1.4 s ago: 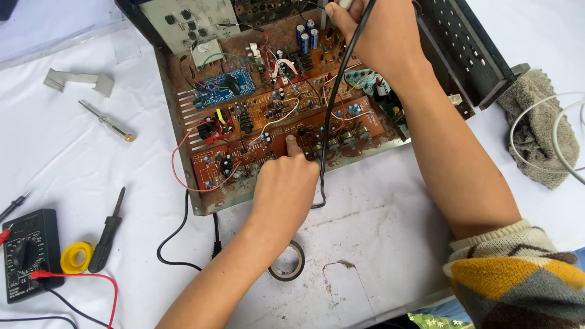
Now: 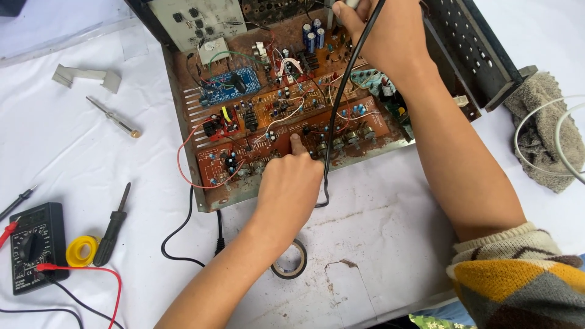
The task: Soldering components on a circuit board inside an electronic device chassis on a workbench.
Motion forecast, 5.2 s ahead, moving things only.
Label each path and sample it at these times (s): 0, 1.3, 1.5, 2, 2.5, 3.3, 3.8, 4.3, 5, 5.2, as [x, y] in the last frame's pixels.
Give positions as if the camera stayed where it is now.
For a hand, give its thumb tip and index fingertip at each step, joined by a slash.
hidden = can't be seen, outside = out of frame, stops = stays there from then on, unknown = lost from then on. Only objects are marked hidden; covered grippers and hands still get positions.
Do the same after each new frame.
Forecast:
soldering iron with white handle and black cord: [351, 4] [352, 6] [352, 5] outside outside outside outside outside outside outside
right hand: [340, 5]/[363, 23] [340, 1]/[363, 27] outside/[365, 23] outside/[359, 3] outside outside/[369, 15] [341, 1]/[365, 20] [342, 0]/[370, 34] stops

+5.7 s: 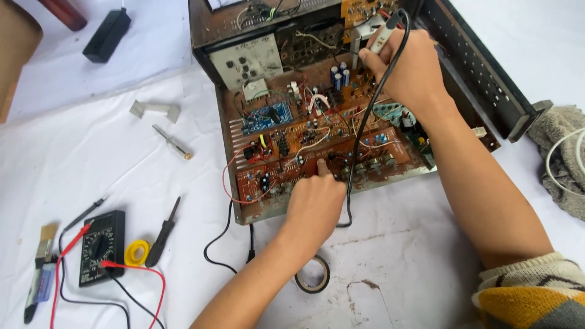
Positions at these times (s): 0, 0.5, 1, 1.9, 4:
soldering iron with white handle and black cord: [381, 38] [374, 43] [380, 44] [376, 43] [427, 49]
left hand: [318, 197]/[326, 212] [321, 200]/[317, 200] [330, 193]/[317, 185] [314, 199]/[324, 213] [329, 181]/[323, 199]
right hand: [365, 50]/[395, 76] [357, 53]/[383, 66] [363, 52]/[388, 62] [361, 50]/[369, 48] [384, 34]/[407, 71]

